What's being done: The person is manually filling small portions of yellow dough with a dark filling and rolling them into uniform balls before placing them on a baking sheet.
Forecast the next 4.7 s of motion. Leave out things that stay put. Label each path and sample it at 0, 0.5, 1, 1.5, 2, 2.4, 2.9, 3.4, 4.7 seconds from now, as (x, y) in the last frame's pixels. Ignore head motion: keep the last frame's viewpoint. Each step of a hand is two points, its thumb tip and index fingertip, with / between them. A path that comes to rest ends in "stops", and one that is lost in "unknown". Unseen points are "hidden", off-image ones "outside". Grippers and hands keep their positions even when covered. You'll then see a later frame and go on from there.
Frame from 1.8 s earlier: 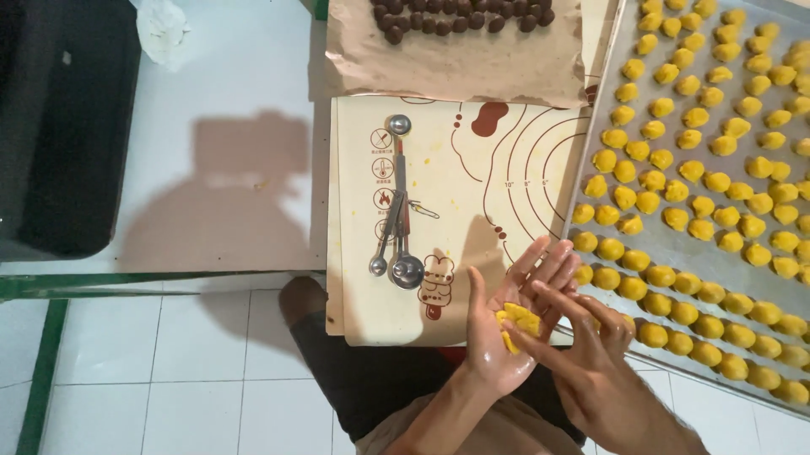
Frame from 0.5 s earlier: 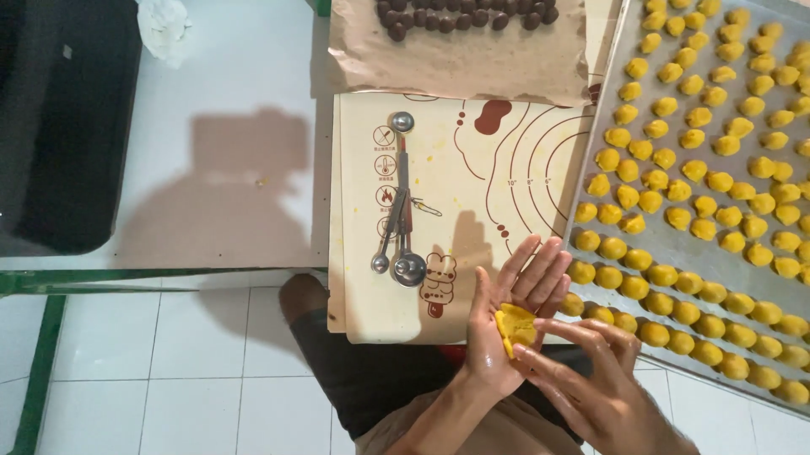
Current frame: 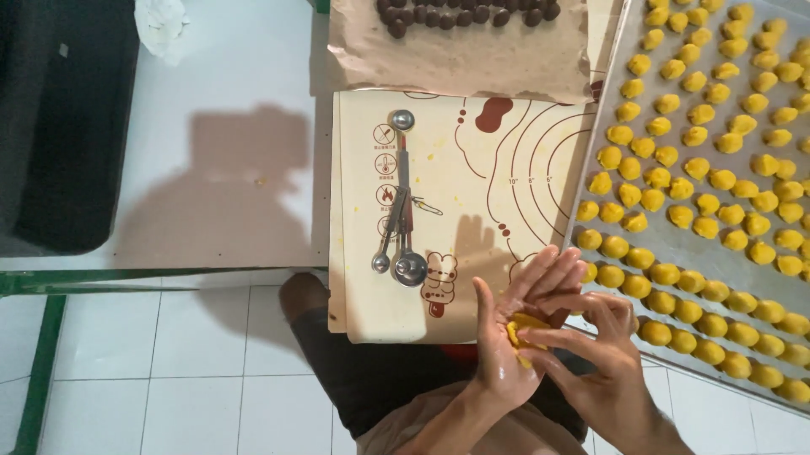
yellow dough piece: (524, 336) (529, 334) (526, 338) (526, 341) (529, 322) (529, 310) (512, 280) (502, 259) (510, 268)
left hand: (475, 277)/(557, 251) (475, 283)/(557, 257) (474, 278)/(558, 251) (533, 299)/(549, 251) (527, 281)/(542, 233) (487, 251)/(545, 221) (471, 225)/(532, 195) (458, 205)/(523, 174) (465, 211)/(534, 181)
right hand: (522, 353)/(520, 334) (530, 359)/(512, 338) (543, 362)/(527, 333) (553, 362)/(532, 323) (549, 369)/(530, 330) (542, 371)/(524, 328) (541, 342)/(515, 298) (535, 299)/(509, 255) (553, 315)/(515, 271)

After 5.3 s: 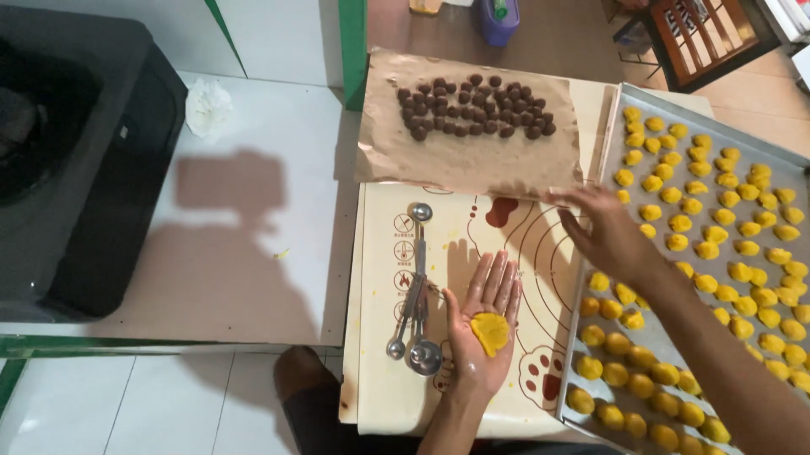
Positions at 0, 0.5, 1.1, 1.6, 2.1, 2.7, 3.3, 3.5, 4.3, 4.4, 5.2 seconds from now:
yellow dough piece: (490, 332) (489, 332) (491, 331) (513, 350) (527, 372) (534, 388) stops
dark filling ball: (506, 130) (506, 134) (515, 156) (521, 352) (529, 371) (539, 391) (542, 391) (540, 389) (530, 388) (533, 393) (538, 389)
left hand: (440, 288)/(487, 254) (440, 288)/(487, 253) (443, 286)/(490, 254) (471, 294)/(527, 266) (485, 310)/(540, 278) (502, 331)/(560, 295) (504, 327)/(559, 297) (512, 328)/(548, 295) (511, 324)/(541, 301) (517, 324)/(548, 304) (483, 326)/(529, 305)
right hand: (561, 214)/(547, 195) (509, 149)/(505, 128) (518, 168)/(516, 151) (529, 373)/(517, 339) (555, 384)/(540, 342) (534, 385)/(542, 364) (540, 390)/(533, 362) (538, 395)/(533, 361) (544, 405)/(537, 373) (550, 406)/(542, 379) (542, 399)/(523, 362)

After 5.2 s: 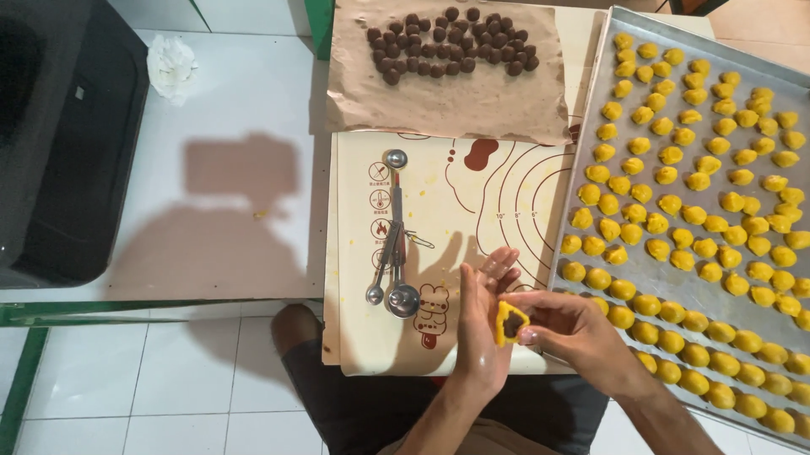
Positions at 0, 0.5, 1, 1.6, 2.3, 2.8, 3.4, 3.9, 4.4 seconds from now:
yellow dough piece: (510, 324) (527, 317) (536, 336) (545, 364) (546, 359) (560, 352) (556, 369) (558, 356) (562, 351)
dark filling ball: (511, 325) (527, 314) (535, 331) hidden hidden (554, 348) hidden hidden hidden
left hand: (458, 269)/(508, 248) (517, 334)/(531, 323) (532, 349)/(539, 325) (541, 379)/(556, 344) (541, 368)/(552, 352) (538, 362)/(559, 336) (550, 369)/(572, 357) (561, 374)/(569, 330) (564, 350)/(562, 325)
right hand: (519, 336)/(502, 303) (536, 327)/(512, 303) (538, 349)/(514, 320) (552, 372)/(523, 351) (547, 369)/(521, 356) (579, 358)/(535, 343) (562, 359)/(529, 362) (570, 350)/(527, 341) (580, 353)/(539, 332)

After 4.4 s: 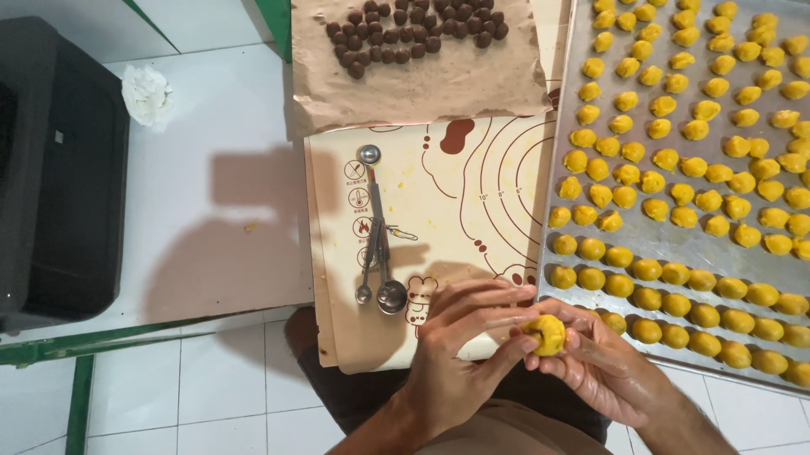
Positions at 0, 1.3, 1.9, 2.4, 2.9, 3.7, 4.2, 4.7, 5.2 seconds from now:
yellow dough piece: (545, 335) (555, 297) (580, 291) (520, 267) (504, 227) (532, 279) (557, 311) (550, 311) (524, 320)
left hand: (538, 336)/(534, 311) (553, 306)/(565, 273) (578, 315)/(599, 264) (529, 290)/(523, 240) (518, 245)/(505, 209) (533, 308)/(523, 264) (562, 327)/(570, 299) (564, 335)/(562, 302) (529, 343)/(531, 311)
right hand: (569, 334)/(530, 315) (569, 307)/(556, 284) (589, 298)/(561, 262) (595, 284)/(586, 265) outside (565, 317)/(538, 286) (567, 323)/(530, 303) (558, 317)/(522, 297) (534, 314)/(500, 303)

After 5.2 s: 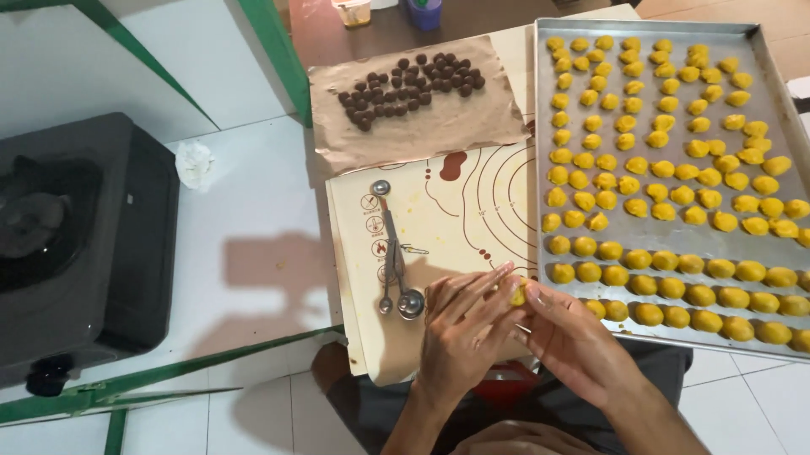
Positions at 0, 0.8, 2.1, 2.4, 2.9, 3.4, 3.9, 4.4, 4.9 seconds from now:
yellow dough piece: (518, 293) (518, 281) (527, 277) (504, 290) (476, 311) (463, 302) (486, 295) (494, 277) (510, 279)
left hand: (522, 308)/(518, 277) (523, 291)/(518, 264) (522, 275)/(522, 269) (458, 262)/(500, 231) (427, 250)/(472, 214) (409, 243)/(457, 209) (426, 240)/(478, 207) (439, 237)/(488, 208) (455, 243)/(497, 213)
right hand: (527, 289)/(498, 288) (532, 284)/(500, 274) (533, 291)/(518, 269) (506, 301)/(502, 270) (482, 348)/(464, 292) (469, 351)/(461, 283) (490, 336)/(490, 265) (488, 297)/(490, 234) (496, 308)/(500, 245)

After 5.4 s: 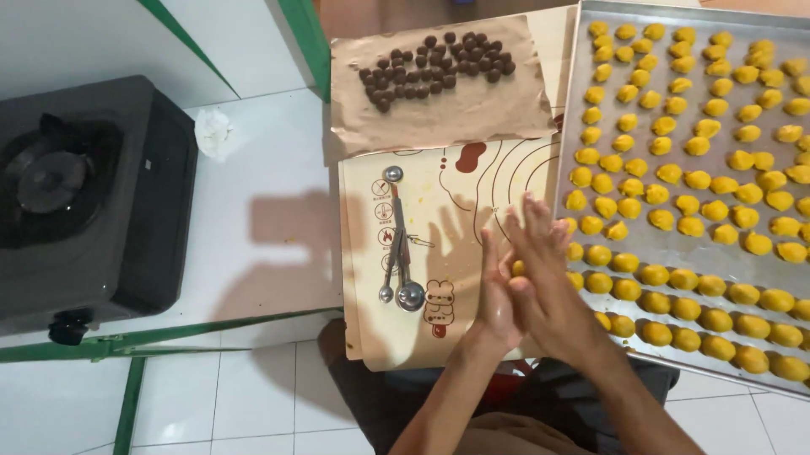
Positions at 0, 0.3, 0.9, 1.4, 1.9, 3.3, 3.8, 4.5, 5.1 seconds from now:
yellow dough piece: (519, 268) (502, 290) (530, 285) hidden hidden hidden hidden (545, 302) hidden
left hand: (480, 229)/(542, 210) (449, 229)/(518, 205) (491, 252)/(556, 233) (490, 259)/(547, 236) (489, 243)/(553, 215) (483, 245)/(547, 221) (485, 263)/(564, 242) (503, 269)/(570, 249) (490, 269)/(554, 228)
right hand: (512, 282)/(506, 217) (496, 325)/(508, 253) (510, 291)/(519, 219) (522, 313)/(513, 237) (531, 317)/(533, 236) (519, 342)/(511, 261) (528, 291)/(526, 227) (531, 307)/(543, 229) (510, 360)/(509, 267)

